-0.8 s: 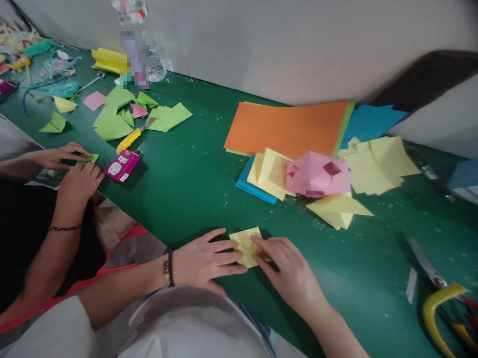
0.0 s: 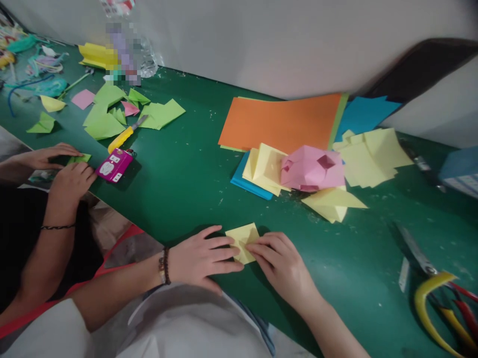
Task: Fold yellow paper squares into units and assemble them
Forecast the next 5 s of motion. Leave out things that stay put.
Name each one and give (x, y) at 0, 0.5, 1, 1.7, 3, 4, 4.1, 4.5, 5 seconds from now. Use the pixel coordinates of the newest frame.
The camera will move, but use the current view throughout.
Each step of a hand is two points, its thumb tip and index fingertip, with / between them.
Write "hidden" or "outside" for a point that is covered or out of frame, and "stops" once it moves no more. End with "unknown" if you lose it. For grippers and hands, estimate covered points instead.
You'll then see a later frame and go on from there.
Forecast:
left hand: (226, 292)/(242, 267) (226, 292)/(242, 266) (226, 291)/(243, 265) (226, 300)/(239, 264) (231, 308)/(242, 270) (230, 295)/(249, 265) (231, 295)/(253, 255) (231, 296)/(249, 249) (234, 283)/(239, 264)
right hand: (255, 248)/(247, 247) (260, 260)/(249, 254) (255, 277)/(243, 260) (252, 279)/(242, 258) (252, 292)/(248, 279) (267, 256)/(266, 260) (262, 258)/(262, 264) (242, 265)/(241, 272) (265, 260)/(265, 252)

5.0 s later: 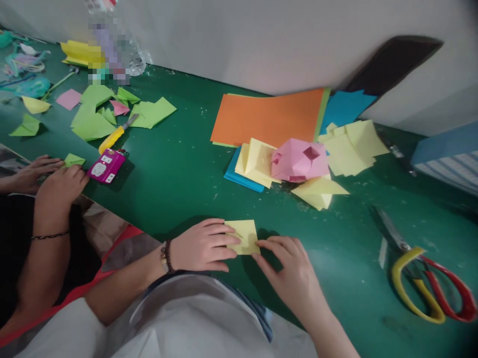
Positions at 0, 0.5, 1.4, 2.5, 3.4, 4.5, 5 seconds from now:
folded yellow paper square: (241, 237) (240, 240) (248, 208) (255, 213) (239, 204) (249, 216) (252, 212)
left hand: (232, 272)/(236, 254) (237, 264)/(237, 239) (246, 216)/(236, 187) (251, 209)/(243, 190) (237, 203)/(233, 191) (255, 223)/(241, 198) (253, 222)/(247, 202)
right hand: (260, 249)/(259, 242) (256, 254)/(253, 258) (270, 214)/(274, 209) (267, 215)/(276, 199) (286, 223)/(296, 200) (268, 218)/(279, 199) (273, 212)/(280, 198)

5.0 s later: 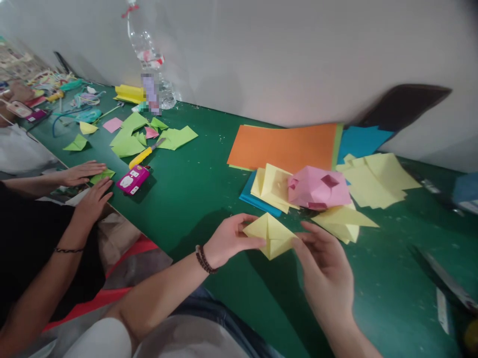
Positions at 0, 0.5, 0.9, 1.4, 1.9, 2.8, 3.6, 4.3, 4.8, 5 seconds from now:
folded yellow paper square: (269, 235) (264, 234) (271, 240) (275, 242) (270, 236) (278, 238) (279, 243) (281, 234) (276, 240) (275, 239)
left hand: (271, 245)/(263, 224) (267, 238)/(262, 233) (274, 240)/(270, 240) (271, 237)/(262, 252) (267, 233)/(265, 243) (274, 245)/(263, 210) (275, 259)/(276, 217) (261, 242)/(278, 233) (255, 244)/(278, 228) (253, 244)/(277, 226)
right hand: (293, 237)/(299, 224) (276, 245)/(280, 228) (284, 240)/(280, 228) (290, 236)/(285, 233) (284, 241)/(282, 236) (296, 230)/(293, 227) (299, 237)/(290, 230) (302, 233)/(296, 227) (296, 240)/(289, 228) (294, 239)/(287, 226)

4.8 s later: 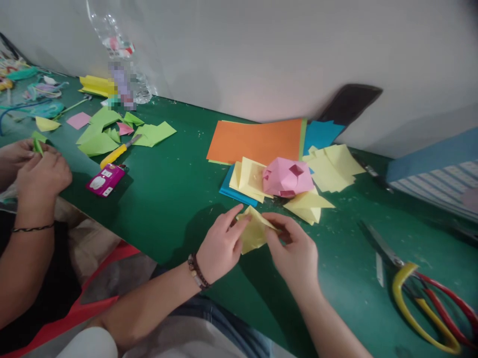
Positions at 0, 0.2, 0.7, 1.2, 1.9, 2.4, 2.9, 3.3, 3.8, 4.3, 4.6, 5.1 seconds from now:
folded yellow paper square: (253, 229) (252, 228) (250, 224) (246, 223) (243, 228) (245, 231) (247, 243) (251, 246) (251, 245) (252, 239) (254, 238) (259, 242)
left hand: (235, 235)/(254, 217) (233, 235)/(253, 215) (235, 229)/(245, 210) (242, 231)/(235, 195) (241, 221)/(239, 205) (239, 219)/(235, 218) (243, 225)/(236, 222) (241, 230)/(235, 224) (243, 229)/(247, 227) (237, 227)/(248, 207) (240, 227)/(257, 204) (246, 232)/(269, 204)
right hand: (270, 226)/(264, 216) (269, 226)/(262, 214) (266, 225)/(264, 215) (252, 234)/(247, 220) (255, 239)/(243, 222) (264, 236)/(252, 233) (263, 240)/(256, 239) (262, 238)/(261, 240) (265, 238)/(255, 238) (258, 234)/(254, 229) (257, 233)/(255, 227) (259, 229)/(256, 222)

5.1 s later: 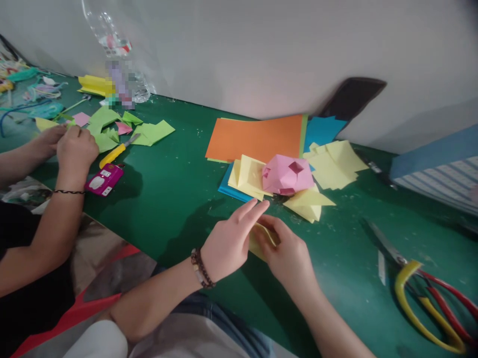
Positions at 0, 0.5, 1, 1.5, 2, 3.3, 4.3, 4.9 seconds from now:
folded yellow paper square: (258, 241) (266, 233) (257, 235) (254, 233) (253, 218) (261, 222) (253, 232) (261, 224)
left hand: (245, 231)/(268, 203) (259, 235)/(257, 217) (245, 220)/(247, 221) (243, 219)/(246, 219) (237, 210)/(234, 212) (252, 222)/(242, 222) (248, 223)/(254, 224) (260, 229)/(258, 210)
right hand: (258, 228)/(255, 221) (266, 221)/(263, 221) (269, 218)/(255, 215) (260, 227)/(260, 225) (275, 217)/(275, 211) (272, 217)/(269, 211) (262, 230)/(259, 217) (271, 220)/(272, 221)

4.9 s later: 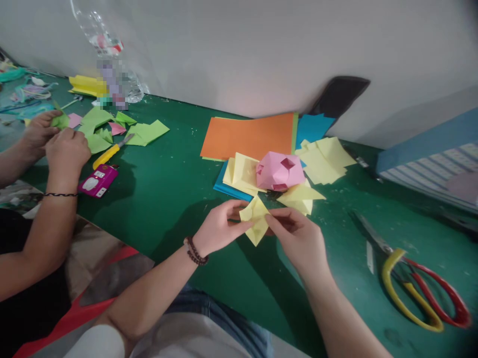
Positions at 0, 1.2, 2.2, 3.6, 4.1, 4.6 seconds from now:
folded yellow paper square: (255, 220) (249, 236) (250, 237) (250, 228) (249, 226) (246, 225)
left hand: (254, 224)/(252, 206) (252, 213)/(244, 219) (250, 214)/(247, 217) (248, 220)/(247, 217) (247, 217)/(251, 217) (243, 223)/(252, 219)
right hand: (264, 215)/(266, 217) (254, 220)/(254, 222) (256, 221)/(256, 224) (254, 221)/(255, 212) (258, 221)/(255, 221) (254, 224)/(254, 224)

